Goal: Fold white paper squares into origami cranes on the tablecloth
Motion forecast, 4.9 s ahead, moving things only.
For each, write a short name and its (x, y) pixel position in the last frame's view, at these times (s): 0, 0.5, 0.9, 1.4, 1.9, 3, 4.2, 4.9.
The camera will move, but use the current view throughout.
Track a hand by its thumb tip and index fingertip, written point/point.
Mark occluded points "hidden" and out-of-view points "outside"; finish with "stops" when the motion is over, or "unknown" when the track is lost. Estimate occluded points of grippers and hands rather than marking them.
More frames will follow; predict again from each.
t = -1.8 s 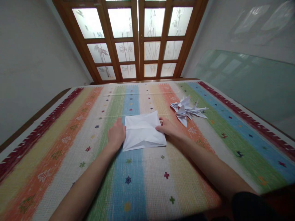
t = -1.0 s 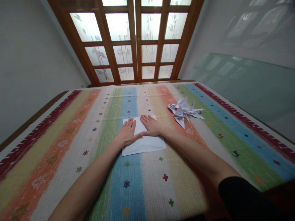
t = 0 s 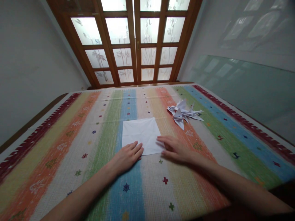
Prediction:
creased white paper square: (142, 135) (153, 143) (154, 142) (116, 127) hidden (101, 131) stops
white origami crane paper: (179, 118) (179, 118) (178, 120) (175, 120) (165, 122) (147, 131) stops
left hand: (140, 158)/(143, 151) (126, 153)/(129, 153) (138, 149)/(142, 147) (102, 141)/(106, 141) unknown
right hand: (162, 152)/(156, 139) (180, 120)/(177, 117) (180, 122)/(176, 121) (177, 121)/(174, 121) (170, 122)/(169, 121) (150, 128)/(151, 127) (145, 138)/(148, 133) (149, 132)/(151, 130)

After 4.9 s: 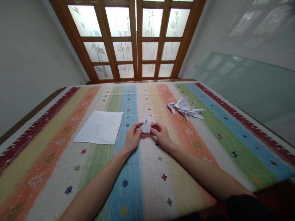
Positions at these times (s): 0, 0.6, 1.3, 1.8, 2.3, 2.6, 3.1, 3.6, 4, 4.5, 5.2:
white origami crane paper: (146, 126) (149, 125) (153, 123) (149, 126) (148, 124) (147, 126) (148, 130) (149, 133) (148, 134) (145, 133) (148, 138)
left hand: (144, 129)/(143, 124) (149, 136)/(145, 124) (150, 134)/(144, 124) (150, 134)/(146, 133) (145, 129)/(146, 133) (149, 133)/(142, 125) (150, 135)/(146, 128) (147, 132)/(145, 127) (148, 131)/(144, 135) (147, 132)/(141, 126) (146, 135)/(139, 136)
right hand: (150, 129)/(151, 127) (150, 129)/(154, 123) (154, 124)/(158, 122) (151, 128)/(154, 128) (150, 128)/(151, 129) (149, 129)/(153, 133) (150, 131)/(152, 133) (150, 131)/(154, 123) (150, 129)/(154, 126) (148, 132)/(152, 131) (148, 135)/(153, 132)

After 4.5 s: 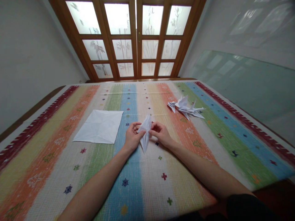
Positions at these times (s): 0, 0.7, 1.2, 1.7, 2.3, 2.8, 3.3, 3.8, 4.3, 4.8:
white origami crane paper: (145, 133) (148, 137) (148, 140) (148, 140) (150, 136) (144, 131) (146, 128) (146, 131) stops
left hand: (147, 131)/(141, 125) (146, 134)/(139, 136) (144, 139)/(139, 138) (147, 138)/(143, 137) (150, 132)/(145, 135) (142, 126)/(138, 129) (141, 127)/(142, 130) (146, 132)/(145, 129) (142, 127)/(140, 122) (150, 142)/(145, 122)
right hand: (148, 131)/(152, 130) (148, 135)/(153, 131) (149, 137)/(148, 132) (149, 133)/(153, 133) (151, 136)/(150, 129) (149, 130)/(154, 128) (153, 125)/(152, 127) (151, 129)/(152, 127) (151, 127)/(152, 124) (149, 131)/(149, 127)

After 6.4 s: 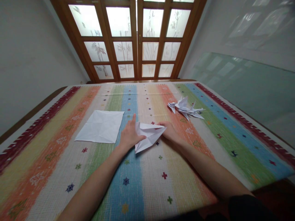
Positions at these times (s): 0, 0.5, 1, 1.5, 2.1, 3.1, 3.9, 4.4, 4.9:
white origami crane paper: (148, 135) (145, 136) (143, 128) (145, 133) (142, 135) (116, 119) (97, 123) stops
white origami crane: (173, 107) (173, 107) (173, 107) (173, 107) (173, 107) (173, 107) (173, 107) (169, 106) (143, 120)
left hand: (143, 135)/(135, 116) (133, 142)/(144, 138) (129, 133)/(129, 137) (137, 133)/(138, 123) (140, 132)/(133, 119) (107, 119)/(103, 113) (115, 126)/(112, 118) (114, 126)/(112, 119) (140, 119)/(138, 116)
right hand: (154, 129)/(155, 130) (161, 125)/(159, 113) (158, 133)/(159, 133) (158, 127)/(157, 115) (146, 145)/(146, 127) (163, 164)/(159, 144) (170, 123)/(170, 113) (169, 107)/(167, 109) (149, 121)/(150, 121)

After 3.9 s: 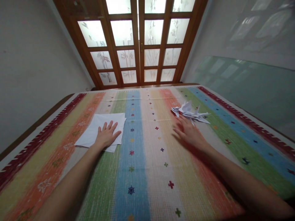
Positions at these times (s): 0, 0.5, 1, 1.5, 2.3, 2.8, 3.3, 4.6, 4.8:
white origami crane: (176, 111) (173, 110) (148, 126) (148, 129) (149, 128) (147, 128) (149, 128) (150, 132) (147, 131)
left hand: (119, 131)/(117, 123) (119, 131)/(117, 124) (144, 125)/(142, 121) (147, 131)/(144, 130) (150, 132)/(144, 124) (147, 130)/(141, 128) (152, 133)/(145, 129) (144, 130)/(145, 131) (143, 130)/(141, 127)
right hand: (174, 128)/(174, 117) (173, 111)/(171, 113) (154, 126)/(154, 127) (156, 128)/(154, 121) (153, 129)/(155, 131) (154, 128)/(157, 120) (151, 132)/(152, 130) (155, 133)/(155, 137) (156, 134)/(155, 139)

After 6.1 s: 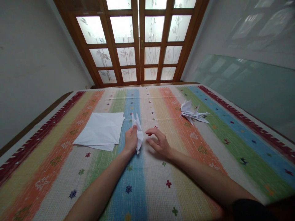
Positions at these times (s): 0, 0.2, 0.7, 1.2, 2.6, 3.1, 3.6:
white origami crane: (138, 133) (146, 138) (153, 132) (150, 133) (151, 139) (153, 142) (154, 144)
left hand: (137, 125)/(140, 132) (144, 128)/(145, 139) (154, 141)/(152, 133) (147, 131)/(146, 133) (149, 137)/(142, 138) (150, 142)/(144, 136) (148, 143)/(144, 136)
right hand: (147, 139)/(145, 135) (149, 132)/(148, 132) (154, 133)/(155, 131) (151, 132)/(153, 131) (148, 132)/(150, 131) (149, 132)/(152, 132) (149, 135)/(153, 133)

